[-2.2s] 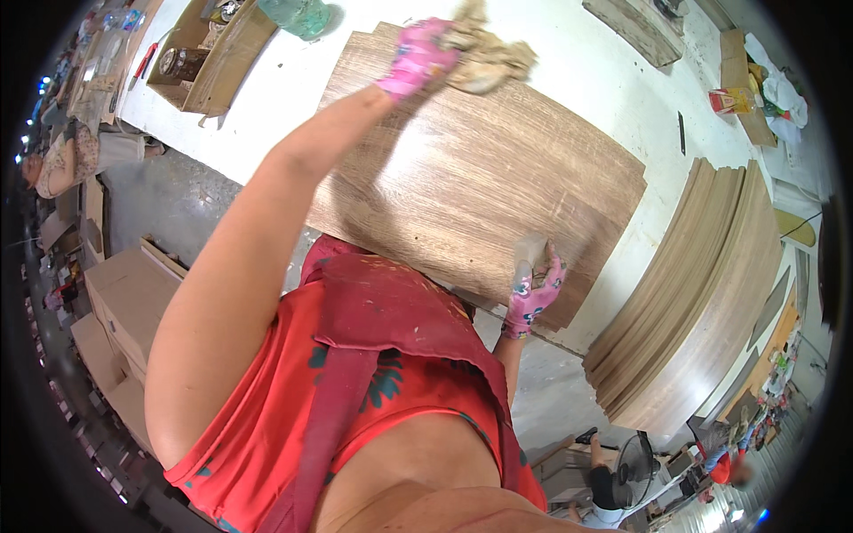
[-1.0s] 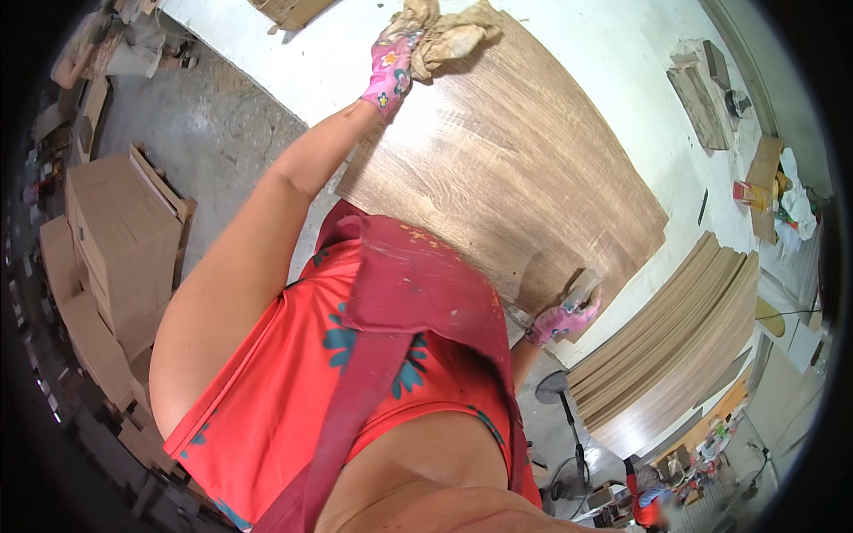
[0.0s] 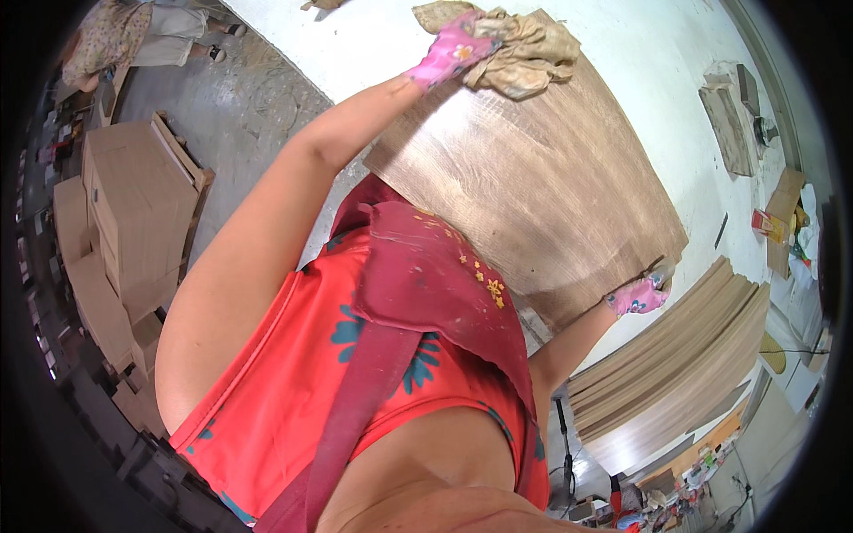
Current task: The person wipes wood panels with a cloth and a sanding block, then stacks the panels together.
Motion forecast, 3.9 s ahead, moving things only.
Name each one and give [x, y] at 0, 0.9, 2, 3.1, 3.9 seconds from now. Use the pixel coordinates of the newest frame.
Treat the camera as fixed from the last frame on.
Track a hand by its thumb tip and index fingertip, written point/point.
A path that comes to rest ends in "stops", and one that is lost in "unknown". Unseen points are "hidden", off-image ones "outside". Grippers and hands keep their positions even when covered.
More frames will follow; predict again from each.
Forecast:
crumpled beige cloth: [520, 56] [483, 175] [670, 250] [441, 53] [462, 6]
gray sanding block: [660, 276] [658, 272] [657, 295] [606, 316] [555, 385]
wood-grain panel: [536, 184] [544, 178] [530, 189] [531, 181] [567, 213]
left hand: [481, 39]/[484, 35] [463, 179]/[494, 153] [663, 248]/[683, 236] [424, 46]/[433, 33] [436, 16]/[450, 3]
right hand: [669, 265]/[668, 271] [656, 268]/[664, 274] [657, 297]/[663, 297] [604, 310]/[607, 317] [546, 393]/[561, 393]

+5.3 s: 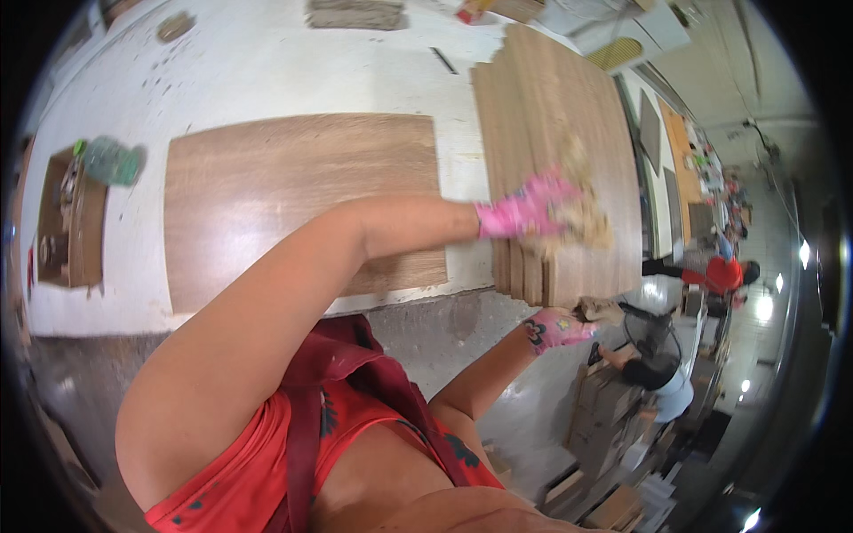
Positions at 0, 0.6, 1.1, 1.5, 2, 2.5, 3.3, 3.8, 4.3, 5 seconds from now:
crumpled beige cloth: [576, 213] [316, 195] [300, 203] [308, 220] [306, 172] [323, 254] [335, 227] [329, 221] [327, 220] [318, 214]
gray sanding block: [598, 310] [300, 189] [174, 306] [178, 148] [181, 253] [198, 133] [479, 126] [461, 190] [463, 320] [313, 312]
left hand: [565, 230]/[582, 197] [311, 194]/[296, 163] [262, 265]/[244, 235] [302, 212]/[293, 175] [302, 256]/[301, 217] [327, 244]/[344, 210] [317, 240]/[332, 203] [308, 236]/[320, 195] [307, 226]/[315, 186] [290, 200]/[300, 174]
right hand: [597, 322]/[598, 308] [300, 201]/[305, 159] [185, 319]/[170, 300] [174, 164]/[181, 135] [187, 251]/[175, 228] [196, 129]/[217, 116] [471, 126]/[482, 128] [458, 195]/[470, 191] [458, 323]/[473, 311] [308, 326]/[330, 307]

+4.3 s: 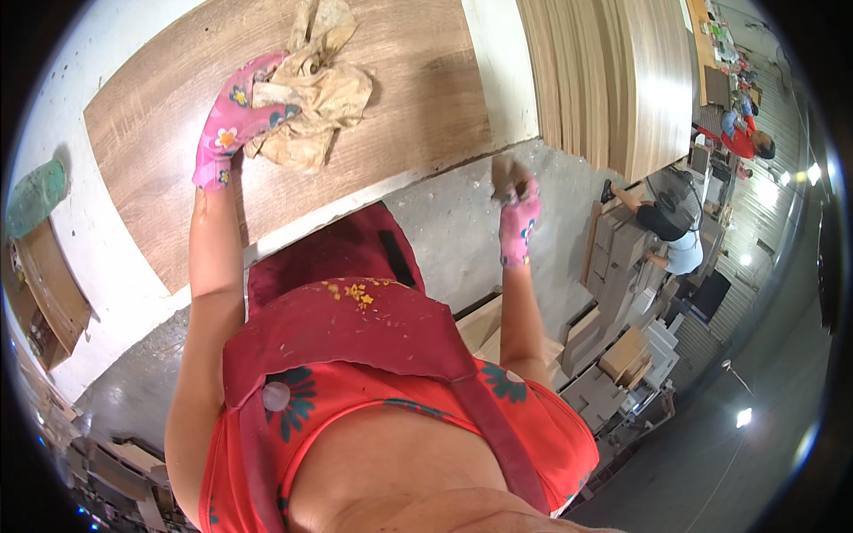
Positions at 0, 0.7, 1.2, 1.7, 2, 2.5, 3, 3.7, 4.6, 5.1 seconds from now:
crumpled beige cloth: [315, 93] [298, 90] [181, 146] [199, 135] [165, 113] [152, 127] [266, 210] [497, 138] [150, 277] [177, 259]
gray sanding block: [505, 175] [329, 211] [265, 243] [169, 277] [239, 244] [526, 129] [487, 97] [559, 156] [476, 52] [463, 55]
left hand: [290, 111]/[284, 57] [256, 87]/[258, 51] [155, 148]/[132, 128] [173, 140]/[151, 107] [153, 139]/[128, 116] [138, 159]/[114, 137] [259, 249]/[257, 206] [487, 138]/[501, 114] [148, 294]/[135, 282] [198, 281]/[160, 264]
right hand: [500, 179]/[515, 163] [327, 230]/[348, 198] [267, 264]/[274, 229] [181, 292]/[170, 273] [247, 264]/[233, 230] [518, 134]/[545, 125] [487, 105]/[503, 99] [560, 168]/[573, 157] [471, 53]/[482, 40] [456, 52]/[465, 39]

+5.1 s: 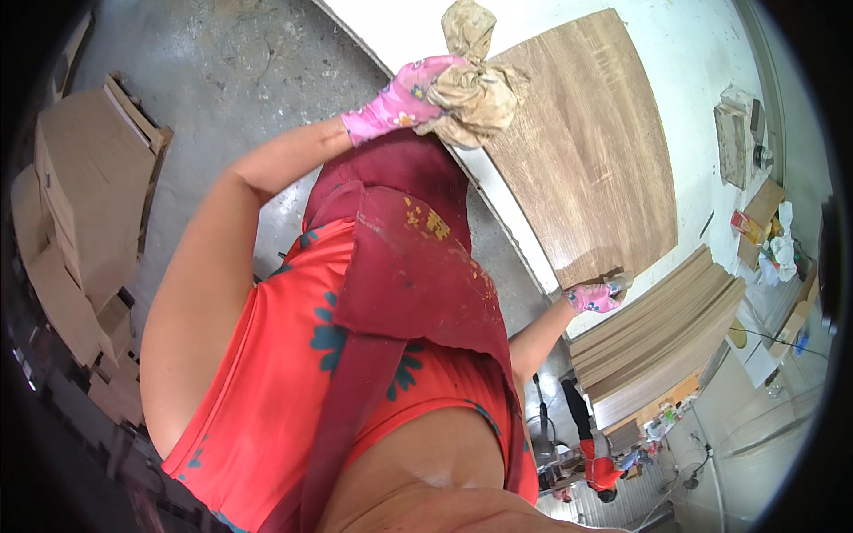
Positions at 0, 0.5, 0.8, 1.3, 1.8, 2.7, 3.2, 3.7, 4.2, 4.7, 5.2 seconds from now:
crumpled beige cloth: [473, 91] [377, 23] [362, 56] [346, 86] [351, 87] [349, 88] [407, 139] [385, 115] [409, 23] [409, 22] [395, 20]
gray sanding block: [620, 282] [603, 249] [479, 108] [470, 88] [465, 88] [558, 88] [534, 95] [413, 41] outside outside hidden
metal putty knife: hidden hidden hidden hidden hidden hidden hidden hidden hidden outside [476, 121]
left hand: [442, 110]/[465, 67] [363, 12]/outside [349, 60]/[345, 50] [338, 91]/[333, 78] [343, 92]/[342, 81] [341, 92]/[339, 82] [403, 117]/[412, 95] [406, 81]/[413, 27] [407, 5]/outside [409, 8]/outside outside
right hand: [623, 280]/[627, 280] [606, 240]/[610, 239] [462, 118]/[506, 94] [466, 98]/[491, 68] [462, 104]/[483, 69] [548, 91]/[577, 86] [560, 110]/[549, 89] [415, 57]/[435, 28] unknown

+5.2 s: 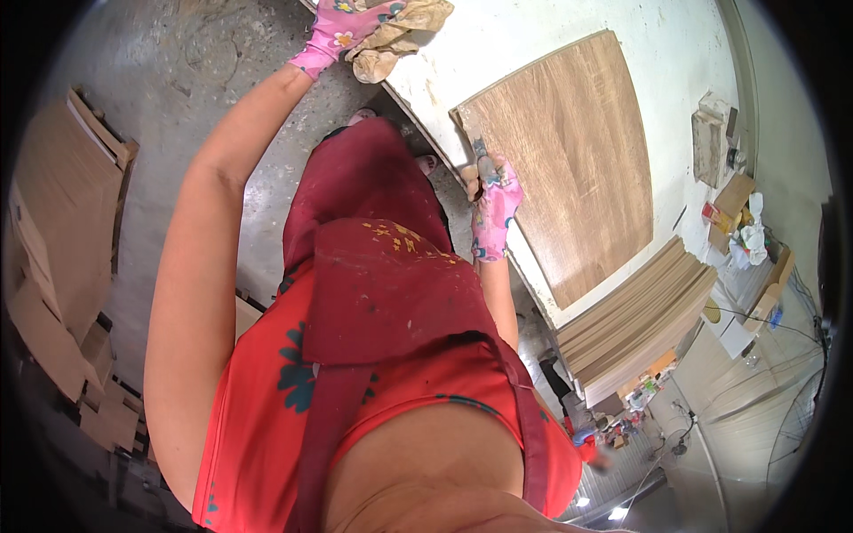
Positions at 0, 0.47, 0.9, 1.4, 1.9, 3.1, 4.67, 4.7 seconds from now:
crumpled beige cloth: [397, 37] [391, 41] [387, 44] [383, 45] [379, 48] [381, 50] [402, 34] [402, 34]
metal putty knife: [476, 144] [475, 151] [469, 147] [464, 147] [498, 156] [464, 154] hidden hidden
left hand: [401, 6]/outside [388, 5]/outside outside [388, 4]/outside [388, 3]/outside [392, 3]/outside stops
right hand: [486, 159]/[481, 153] [481, 162]/[477, 157] [478, 159]/[474, 155] [474, 162]/[467, 160] [512, 173]/[502, 167] [484, 168]/[483, 157] outside [552, 21]/[545, 5]

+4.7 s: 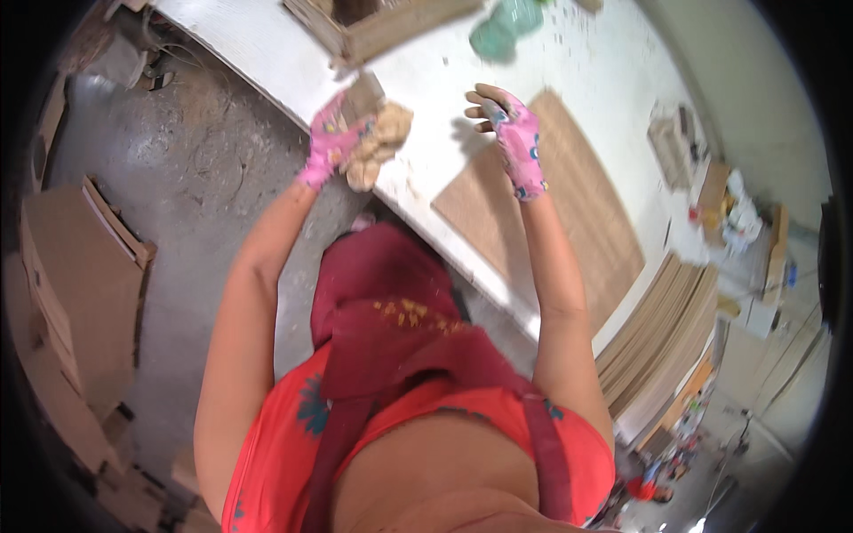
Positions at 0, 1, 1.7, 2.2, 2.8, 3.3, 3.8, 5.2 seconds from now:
crumpled beige cloth: [378, 143] [410, 189] [506, 266] [520, 237] [521, 240] [515, 239] [492, 228] [628, 258]
gray sanding block: [361, 99] [412, 150] [533, 214] [556, 158] [510, 110] [571, 113] [644, 276] [632, 292]
wood-grain panel: [549, 213] [549, 213] [549, 213] [549, 213] [549, 213] [549, 213] [549, 213] [542, 245]
left hand: [370, 118]/[348, 92] [409, 173]/[406, 133] [523, 238]/[523, 197] [528, 231]/[536, 203] [524, 229]/[528, 211] [516, 224]/[522, 209] [494, 201]/[499, 187] [626, 259]/[638, 253]
right hand: [487, 101]/[480, 88] [583, 261]/[588, 252] [561, 248]/[559, 206] [544, 166]/[566, 145] [506, 115]/[521, 103] [572, 117]/[573, 126] [642, 278]/[649, 287] [636, 293]/[637, 294]

